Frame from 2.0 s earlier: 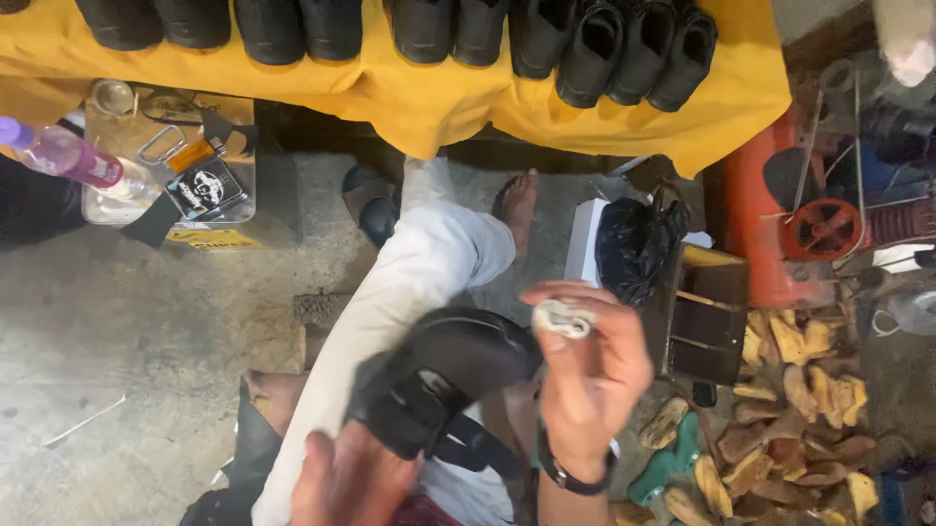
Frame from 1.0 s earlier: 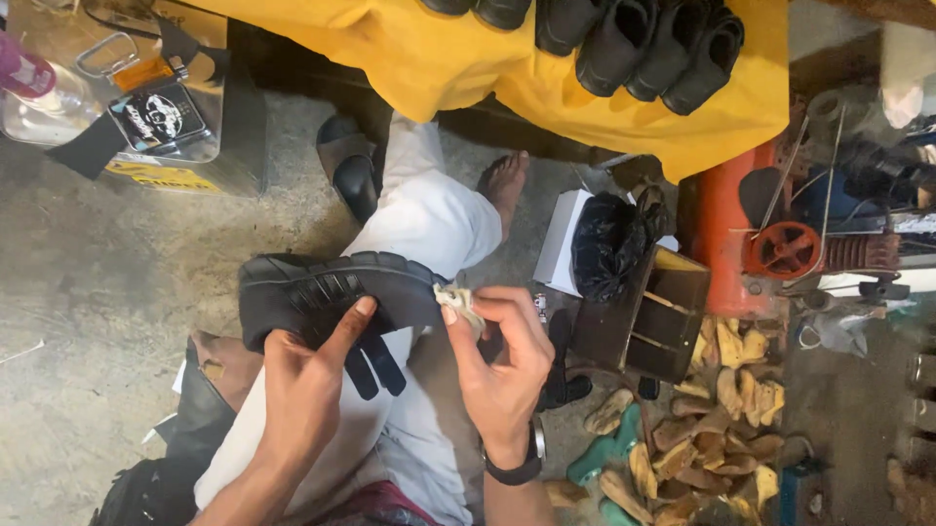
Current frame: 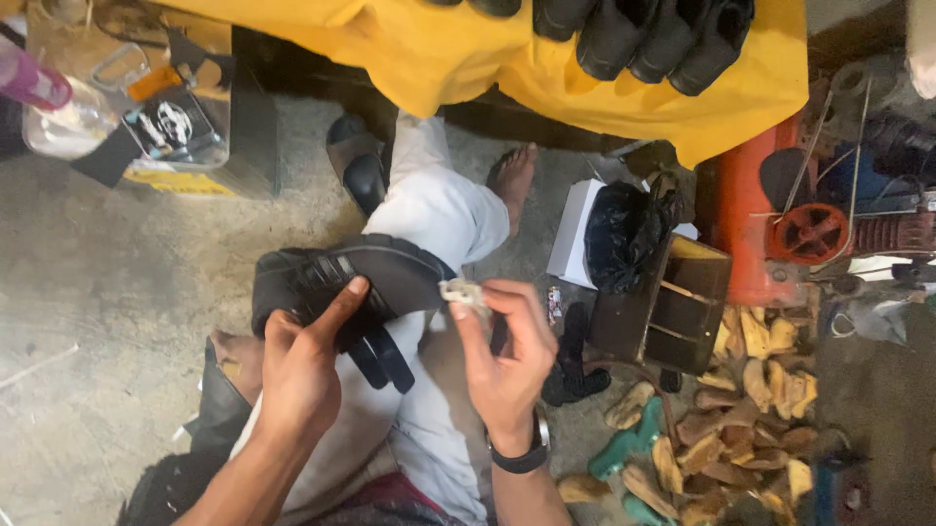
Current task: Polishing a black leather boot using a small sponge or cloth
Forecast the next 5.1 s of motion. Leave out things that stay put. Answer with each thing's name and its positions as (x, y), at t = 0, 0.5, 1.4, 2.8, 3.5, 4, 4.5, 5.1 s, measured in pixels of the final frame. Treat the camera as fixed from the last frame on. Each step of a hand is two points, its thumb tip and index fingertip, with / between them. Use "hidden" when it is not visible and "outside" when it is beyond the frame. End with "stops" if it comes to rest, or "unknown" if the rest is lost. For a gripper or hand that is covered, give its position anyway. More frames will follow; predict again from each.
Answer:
black leather shoe with straps: (348, 289) (350, 286) (419, 312) (404, 289) (401, 300) (400, 278) (404, 268) (392, 287)
small folded off-white polishing pad: (464, 295) (458, 290) (524, 276) (498, 236) (461, 240) (438, 276) (446, 244) (457, 261)
left hand: (367, 278)/(377, 311) (362, 282)/(376, 307) (322, 295)/(391, 294) (317, 293)/(373, 280) (307, 292)/(376, 313) (303, 264)/(370, 266) (292, 259)/(381, 248) (300, 305)/(388, 281)
right hand: (467, 303)/(479, 305) (462, 298)/(469, 297) (525, 290)/(533, 286) (495, 249)/(509, 257) (463, 254)/(477, 250) (441, 285)/(448, 288) (442, 249)/(454, 259) (452, 260)/(462, 269)

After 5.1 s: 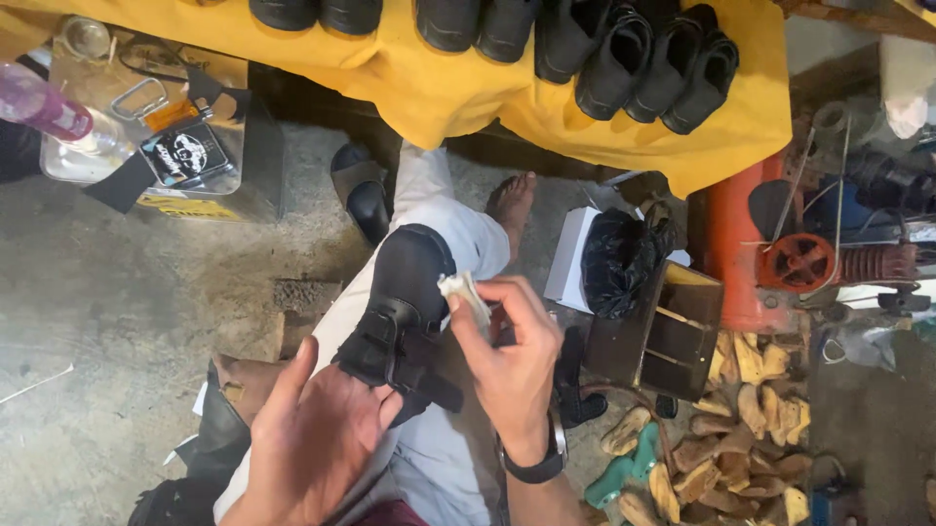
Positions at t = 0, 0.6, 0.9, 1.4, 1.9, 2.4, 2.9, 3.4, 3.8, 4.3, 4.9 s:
black leather shoe with straps: (401, 319) (391, 310) (386, 312) (382, 317) (369, 322) (375, 334) (370, 331) (359, 321) (361, 325) (366, 327) (380, 321)
small folded off-white polishing pad: (464, 294) (444, 291) (421, 213) (425, 259) (431, 316) (444, 253) (449, 406) (444, 383) (442, 413) (437, 293) (430, 288)
left hand: (313, 337)/(397, 312) (290, 300)/(388, 295) (282, 293)/(376, 294) (261, 300)/(344, 303) (258, 313)/(350, 317) (256, 321)/(356, 316) (259, 348)/(309, 357) (263, 343)/(335, 322) (251, 341)/(336, 322) (247, 320)/(351, 311) (259, 321)/(354, 312)
right hand: (458, 293)/(468, 302) (441, 292)/(449, 297) (423, 222)/(431, 225) (425, 270)/(441, 274) (442, 326)/(446, 322) (444, 258)/(443, 260) (452, 420)/(464, 423) (449, 395)/(459, 401) (448, 426)/(451, 427) (443, 303)/(449, 298) (434, 299)/(446, 309)

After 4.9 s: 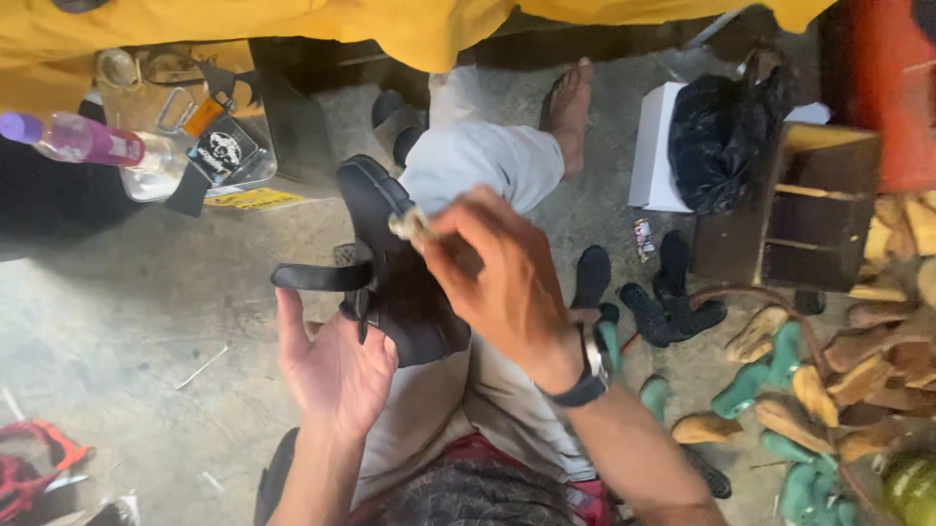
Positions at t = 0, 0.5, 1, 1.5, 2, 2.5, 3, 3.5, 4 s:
black leather shoe with straps: (401, 269) (399, 265) (397, 252) (387, 251) (385, 238) (391, 245) (398, 244) (397, 254) (407, 248)
small folded off-white polishing pad: (411, 225) (466, 363) (466, 356) (464, 332) (355, 146) (430, 276) (460, 348) (492, 203) (498, 264)
left hand: (285, 291)/(367, 265) (294, 296)/(360, 271) (286, 284)/(346, 254) (281, 278)/(357, 243) (281, 265)/(362, 231) (300, 270)/(364, 242) (304, 273)/(364, 245) (289, 275)/(361, 255) (304, 278)/(376, 257)
right hand: (417, 237)/(437, 245) (466, 369)/(481, 374) (465, 361)/(480, 370) (471, 339)/(476, 328) (374, 154)/(374, 141) (441, 281)/(440, 264) (463, 354)/(469, 341) (490, 223)/(499, 205) (492, 287)/(498, 258)

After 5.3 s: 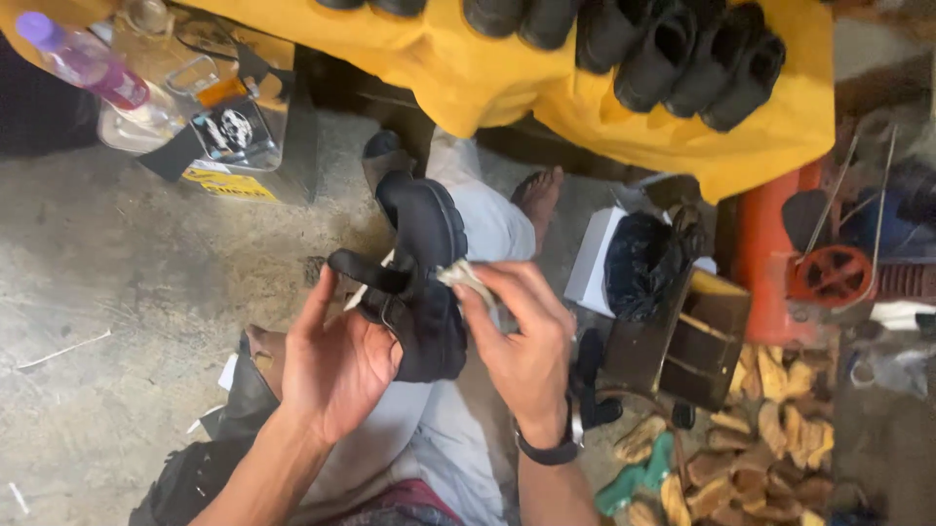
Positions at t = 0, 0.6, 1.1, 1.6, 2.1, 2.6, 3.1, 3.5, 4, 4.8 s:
small folded off-white polishing pad: (464, 279) (482, 287) (462, 285) (462, 279) (495, 292) (506, 300) (520, 315) (504, 304) (464, 287) (458, 284)
left hand: (330, 270)/(404, 272) (340, 277)/(420, 272) (340, 274)/(421, 275) (339, 273)/(419, 265) (338, 272)/(419, 271) (339, 271)/(424, 271) (339, 270)/(421, 268) (339, 271)/(418, 268) (337, 267)/(426, 271) (329, 266)/(419, 267)
right hand: (462, 283)/(469, 273) (475, 295)/(483, 288) (462, 292)/(469, 280) (461, 293)/(468, 279) (490, 308)/(491, 280) (500, 316)/(491, 283) (538, 321)/(511, 311) (496, 313)/(523, 297) (474, 296)/(468, 277) (471, 296)/(467, 275)

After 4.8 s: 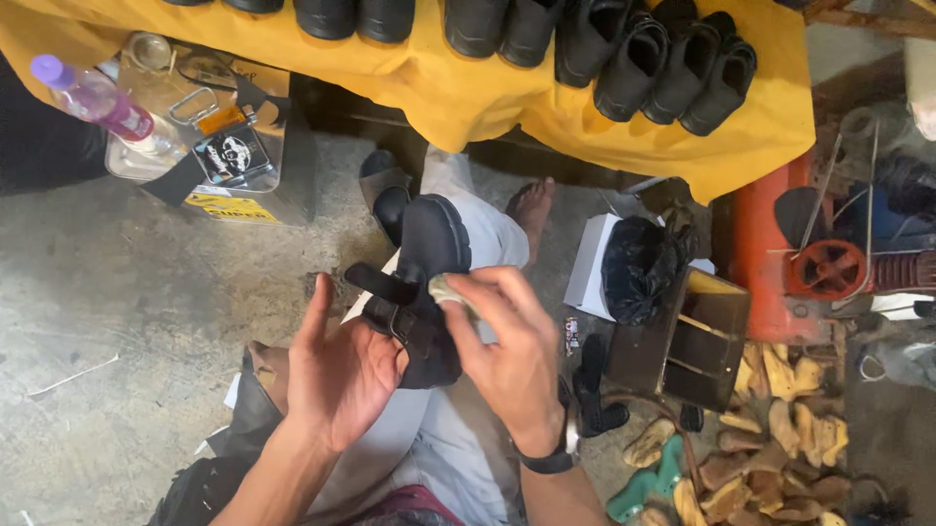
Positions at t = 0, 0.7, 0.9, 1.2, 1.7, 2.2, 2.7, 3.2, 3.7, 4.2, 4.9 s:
small folded off-white polishing pad: (445, 288) (456, 277) (454, 278) (466, 302) (445, 312) (440, 307) (466, 319) (453, 330) (434, 324) (427, 318) (439, 345)
right hand: (457, 299)/(452, 279) (457, 293)/(450, 273) (463, 296)/(454, 274) (476, 307)/(467, 287) (455, 320)/(449, 295) (450, 317)/(442, 296) (462, 322)/(456, 303) (451, 334)/(446, 314) (438, 329)/(432, 309) (433, 329)/(425, 307) (438, 348)/(434, 330)

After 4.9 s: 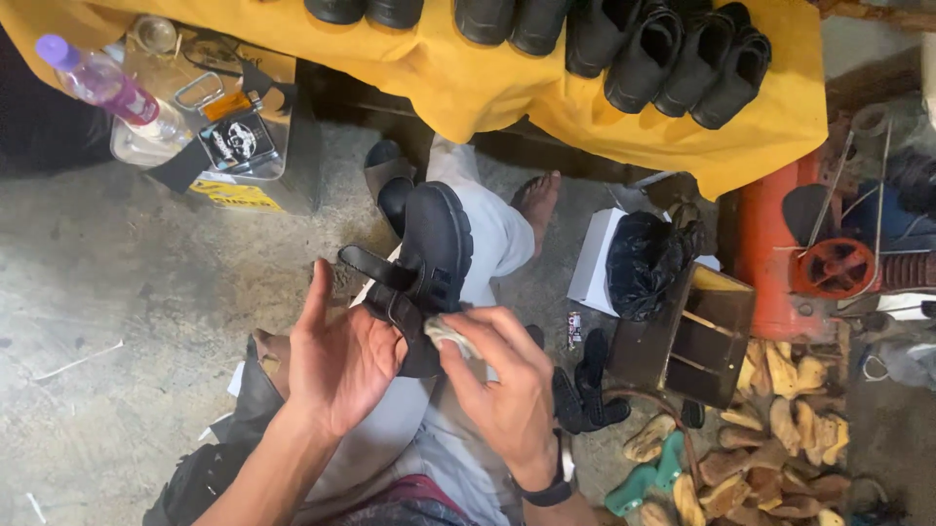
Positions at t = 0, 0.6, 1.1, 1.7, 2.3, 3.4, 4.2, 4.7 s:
black leather shoe with straps: (427, 278) (426, 273) (427, 276) (424, 276) (427, 276) (423, 276) (429, 279) (476, 330)
small folded off-white polishing pad: (446, 335) (436, 323) (461, 333) (443, 331) (435, 314) (435, 349) (498, 373) (548, 339)
left hand: (320, 262)/(414, 266) (319, 259)/(414, 266) (318, 259)/(412, 266) (315, 257)/(414, 259) (317, 257)/(411, 262) (310, 259)/(399, 274) (337, 290)/(378, 282) (364, 325)/(456, 322)
right hand: (445, 337)/(442, 319) (440, 330)/(435, 311) (459, 341)/(457, 323) (444, 336)/(440, 318) (445, 317)/(439, 300) (442, 358)/(438, 337) (500, 375)/(504, 367) (549, 337)/(555, 335)

